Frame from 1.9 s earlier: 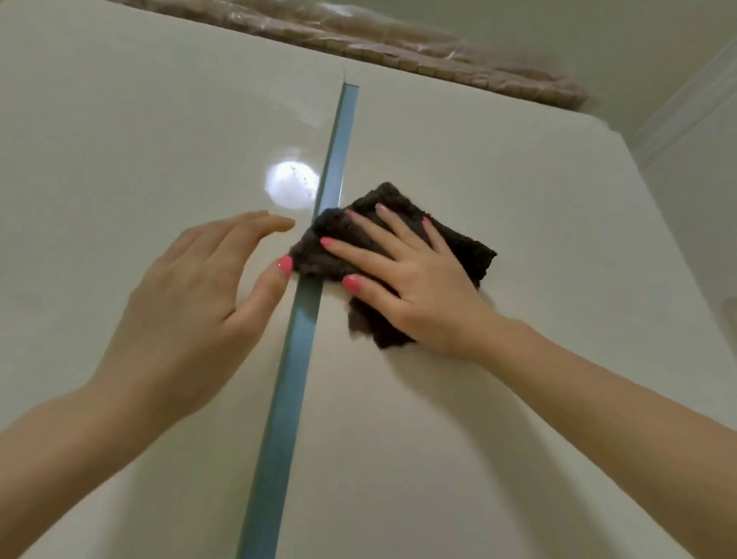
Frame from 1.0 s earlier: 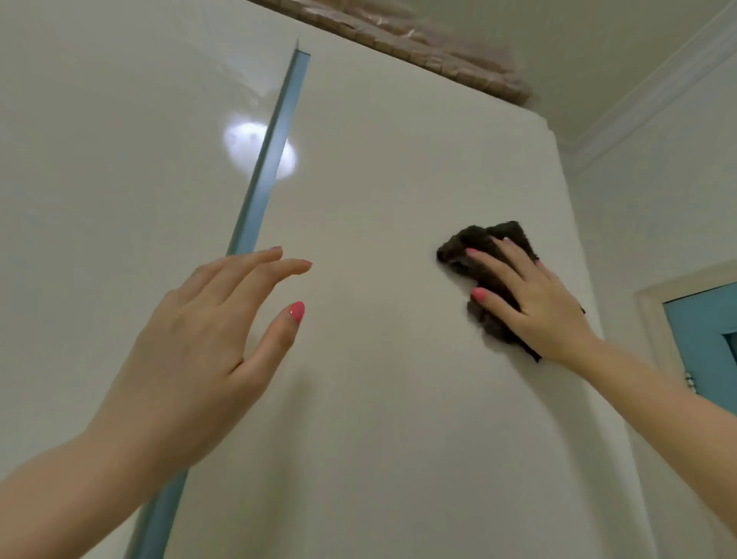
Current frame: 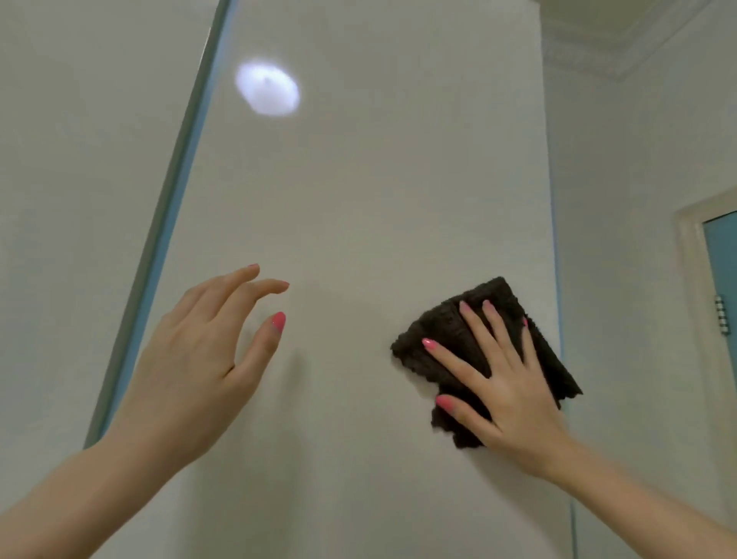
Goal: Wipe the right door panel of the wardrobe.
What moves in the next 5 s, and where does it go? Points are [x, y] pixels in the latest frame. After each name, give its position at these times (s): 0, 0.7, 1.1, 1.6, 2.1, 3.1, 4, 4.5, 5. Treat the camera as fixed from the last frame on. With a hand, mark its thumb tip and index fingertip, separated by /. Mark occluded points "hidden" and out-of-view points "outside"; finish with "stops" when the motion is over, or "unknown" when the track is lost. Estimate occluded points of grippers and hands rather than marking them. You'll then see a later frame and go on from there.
dark brown cloth: [481, 360] [444, 444] [349, 415] [268, 297] [262, 323] [391, 440] [490, 406] [526, 445] outside
left hand: [283, 319]/[292, 286] [276, 356]/[291, 323] [223, 357]/[246, 323] [152, 354]/[188, 320] [18, 399]/[69, 353] [244, 438]/[265, 399] [332, 492]/[348, 456] [329, 539]/[332, 478] outside
right hand: [440, 380]/[429, 328] [430, 487]/[393, 447] [305, 457]/[291, 397] [217, 302]/[225, 264] [222, 326]/[227, 284] [372, 476]/[374, 457] [439, 432]/[445, 402] [499, 431]/[493, 383] outside

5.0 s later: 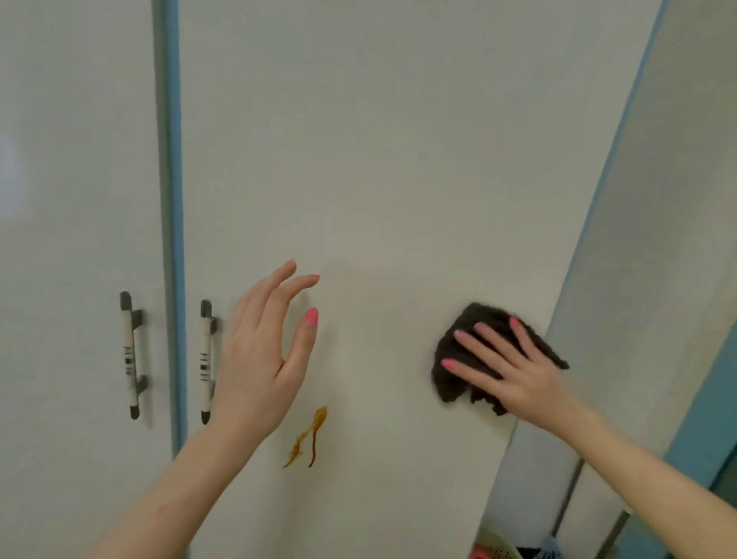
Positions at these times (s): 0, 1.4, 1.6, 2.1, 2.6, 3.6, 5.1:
dark brown cloth: [489, 355] [279, 344] [286, 396] [293, 358] [283, 385] [419, 472] [451, 414]
left hand: [312, 311]/[317, 278] [177, 358]/[192, 320] [187, 362]/[202, 322] [214, 348]/[223, 313] [200, 382]/[211, 345] [314, 413]/[317, 376] [299, 455]/[313, 419]
right hand: [481, 357]/[447, 345] [264, 348]/[246, 316] [286, 406]/[253, 394] [273, 382]/[253, 349] [265, 394]/[245, 365] [423, 469]/[386, 472] [447, 419]/[424, 393]

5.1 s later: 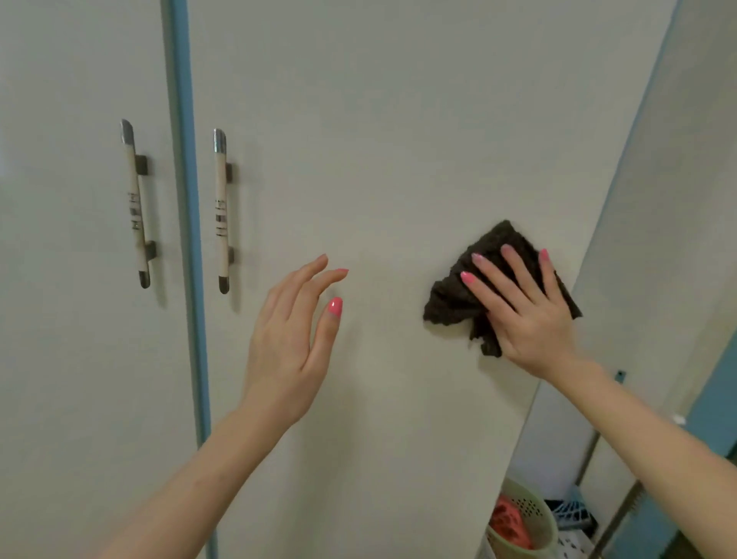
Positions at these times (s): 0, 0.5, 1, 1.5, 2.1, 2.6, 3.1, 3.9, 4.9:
dark brown cloth: [499, 286] [461, 438] [423, 436] [309, 381] [244, 389] [399, 397] [426, 457] [481, 439] outside
left hand: [335, 296]/[348, 270] [319, 423]/[320, 381] [280, 477]/[285, 432] [226, 512]/[228, 466] [197, 537]/[205, 491] [232, 549]/[239, 498] [316, 544]/[321, 493] outside/[328, 533] outside
right hand: [492, 296]/[468, 263] [444, 440]/[431, 417] [397, 434]/[395, 401] [279, 388]/[271, 356] [217, 416]/[202, 379] [380, 399]/[369, 371] [421, 456]/[396, 449] [462, 435]/[473, 410] outside

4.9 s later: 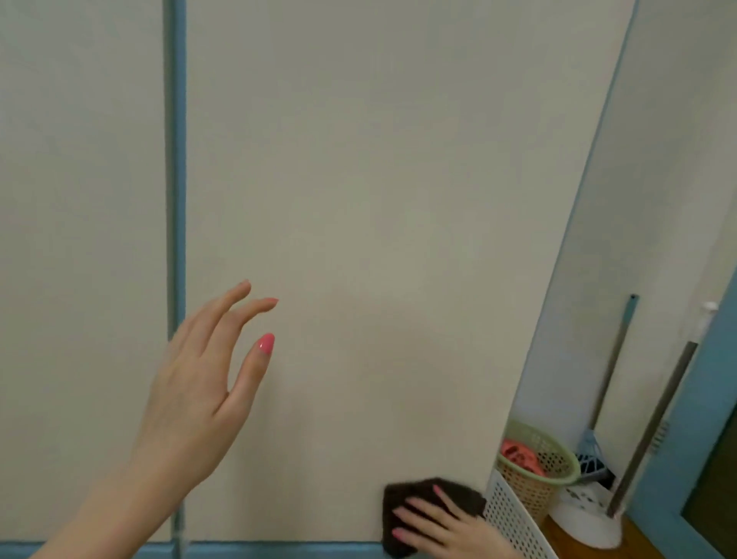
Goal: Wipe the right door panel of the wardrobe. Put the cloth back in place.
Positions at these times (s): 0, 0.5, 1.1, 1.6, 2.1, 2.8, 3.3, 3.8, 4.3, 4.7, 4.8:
dark brown cloth: [428, 516] [334, 400] [244, 373] [320, 535] [468, 491] [506, 146] [415, 310] outside outside hidden hidden
left hand: [269, 339]/[278, 299] [249, 346]/[254, 313] [224, 347]/[232, 314] [258, 372]/[265, 343] [371, 370]/[375, 344] [395, 319]/[402, 292] [374, 312]/[373, 275] outside outside unknown
right hand: [414, 496]/[396, 472] [331, 418]/[301, 393] [212, 391]/[189, 353] [335, 535]/[300, 535] [486, 500]/[437, 494] [487, 161]/[494, 99] [398, 324]/[388, 280] [458, 23]/outside outside outside unknown

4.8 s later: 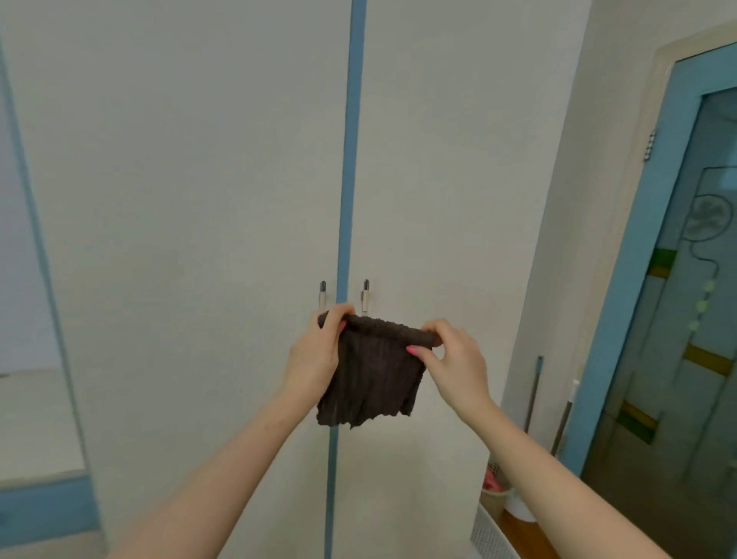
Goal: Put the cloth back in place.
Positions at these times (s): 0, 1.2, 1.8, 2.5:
dark brown cloth: [371, 369] [67, 419] [3, 439] [56, 435]
left hand: [345, 324]/[356, 313] [55, 367]/[61, 371] outside/[2, 404] [40, 410]/[50, 405]
right hand: [411, 345]/[418, 336] [120, 395]/[122, 388] [52, 419]/[48, 417] [82, 428]/[116, 401]

